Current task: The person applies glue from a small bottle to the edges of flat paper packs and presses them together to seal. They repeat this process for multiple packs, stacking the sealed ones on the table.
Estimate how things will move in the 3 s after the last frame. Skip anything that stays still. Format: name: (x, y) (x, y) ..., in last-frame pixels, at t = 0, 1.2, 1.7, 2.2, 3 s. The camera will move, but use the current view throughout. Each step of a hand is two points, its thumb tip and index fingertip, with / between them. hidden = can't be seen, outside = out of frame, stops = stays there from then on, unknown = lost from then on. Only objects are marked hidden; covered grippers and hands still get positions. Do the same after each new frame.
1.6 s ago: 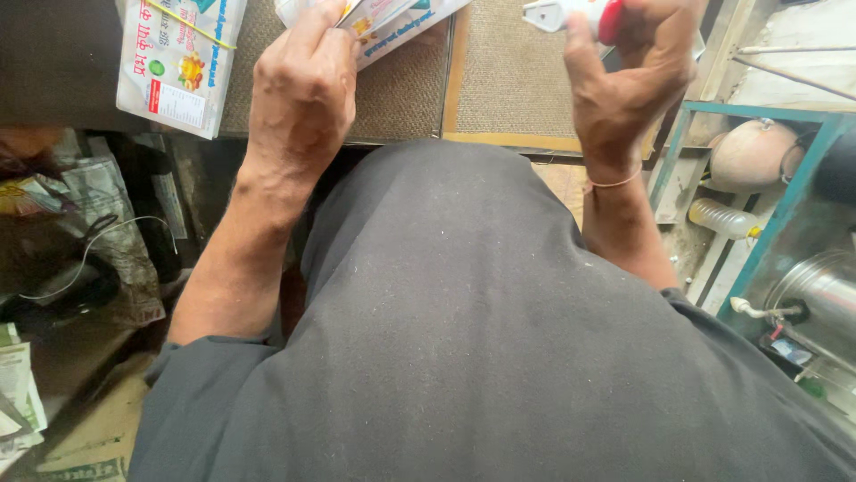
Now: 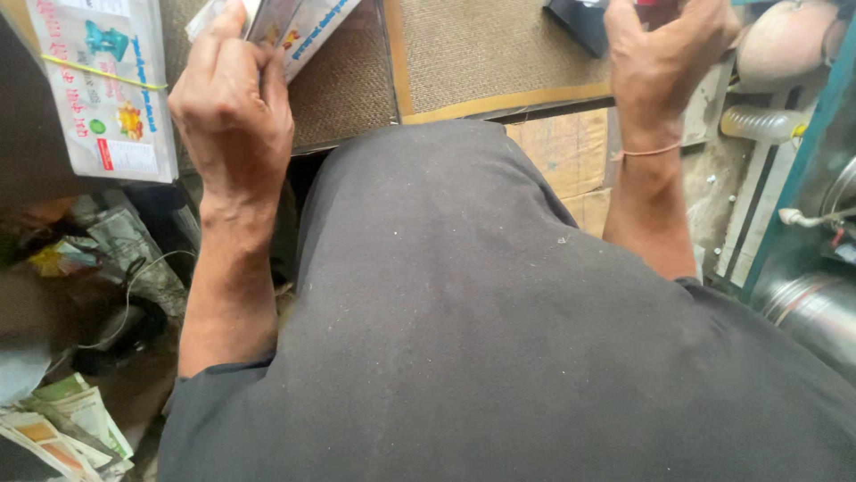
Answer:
red and white date stamp: (649, 5) hidden outside outside (436, 5)
left hand: (268, 59)/(259, 69) (281, 75)/(268, 63) (286, 84)/(269, 78) (280, 75)/(272, 92) unknown

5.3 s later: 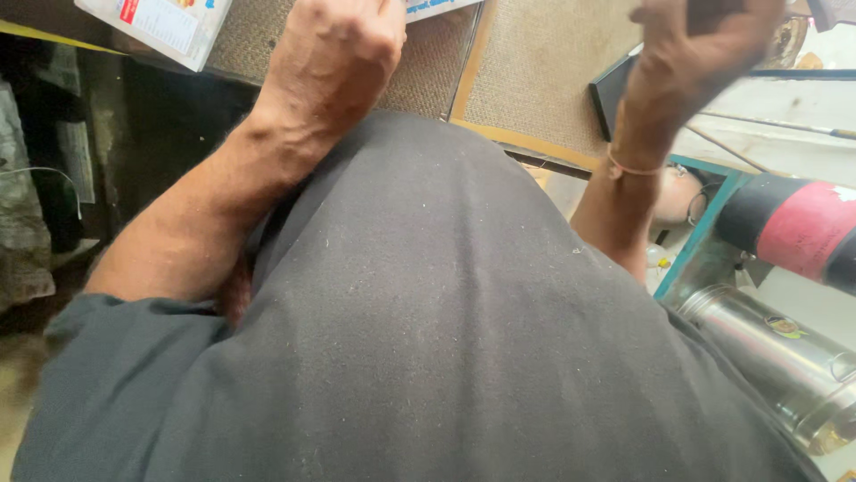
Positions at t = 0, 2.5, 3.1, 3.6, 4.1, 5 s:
red and white date stamp: hidden hidden (583, 20) (581, 19) outside outside
left hand: (378, 10)/(372, 21) outside/(359, 7) (359, 5)/(366, 13) outside/(378, 9) outside (407, 36)/outside

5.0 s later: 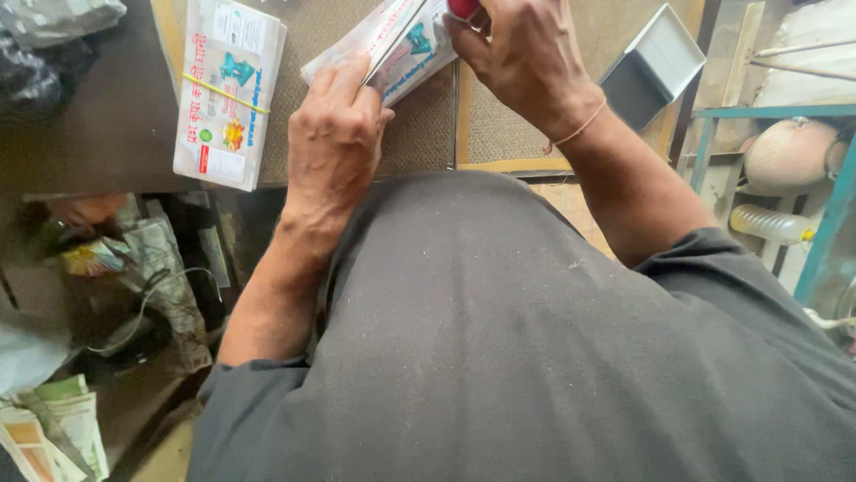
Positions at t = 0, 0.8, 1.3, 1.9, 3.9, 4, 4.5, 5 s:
red and white date stamp: (461, 8) (575, 67) (526, 38) (489, 13) (481, 30) (479, 29) (467, 19) (566, 29)
loose bunch of printed paper labels: (372, 43) (398, 33) (391, 30) (399, 36) (367, 47) (368, 46) (372, 41) (378, 41)
left hand: (389, 117)/(376, 91) (382, 97)/(374, 96) (381, 84)/(380, 85) (389, 104)/(380, 95) (384, 107)/(371, 89) stops
right hand: (455, 20)/(470, 13) (574, 66)/(602, 36) (528, 45)/(545, 25) (483, 32)/outside (474, 39)/(487, 36) (468, 41)/(482, 36) (454, 26)/(467, 16) (579, 18)/(593, 14)

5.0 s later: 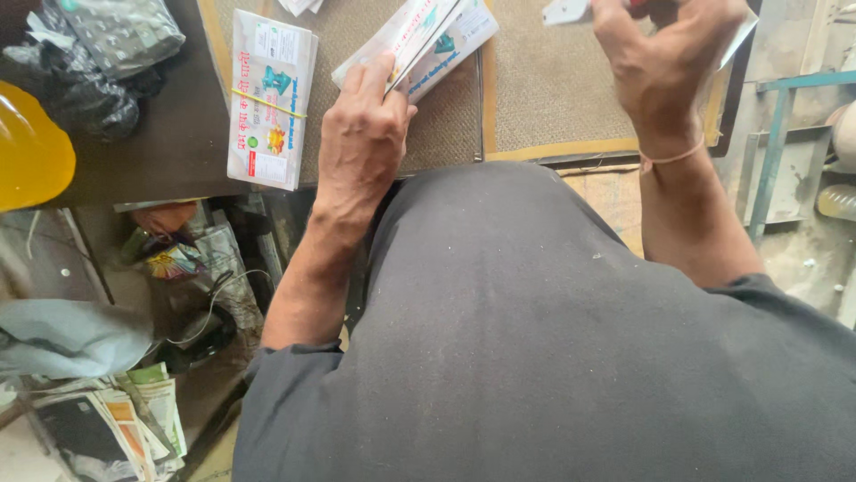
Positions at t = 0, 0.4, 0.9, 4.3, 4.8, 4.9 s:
red and white date stamp: (588, 9) (593, 61) (576, 61) hidden hidden hidden
loose bunch of printed paper labels: (401, 43) (420, 30) (416, 29) (381, 80) stops
left hand: (412, 112)/(397, 93) (420, 116)/(403, 110) (413, 110)/(397, 106) (415, 105)/(398, 107) stops
right hand: outside (597, 60)/(617, 32) (577, 58)/(595, 32) unknown

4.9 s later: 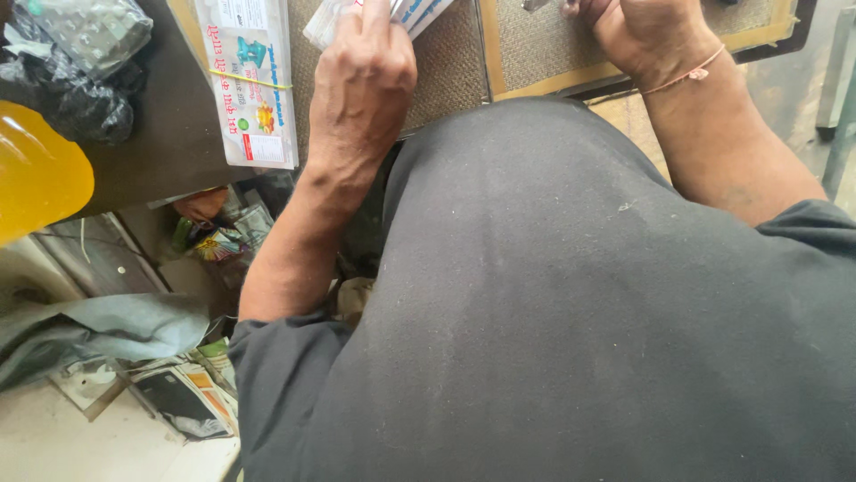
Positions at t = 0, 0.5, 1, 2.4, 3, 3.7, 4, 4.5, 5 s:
red and white date stamp: hidden (511, 20) (490, 22) (484, 21) (499, 20) outside outside outside outside
loose bunch of printed paper labels: (361, 13) (362, 4) (361, 3) outside outside outside (494, 17) (523, 53) (579, 31)
left hand: (387, 47)/(382, 50) (387, 39)/(380, 45) (401, 41)/(380, 39) (376, 20)/outside (370, 31)/(358, 14) (482, 72)/outside (532, 80)/outside (567, 95)/outside (571, 83)/outside

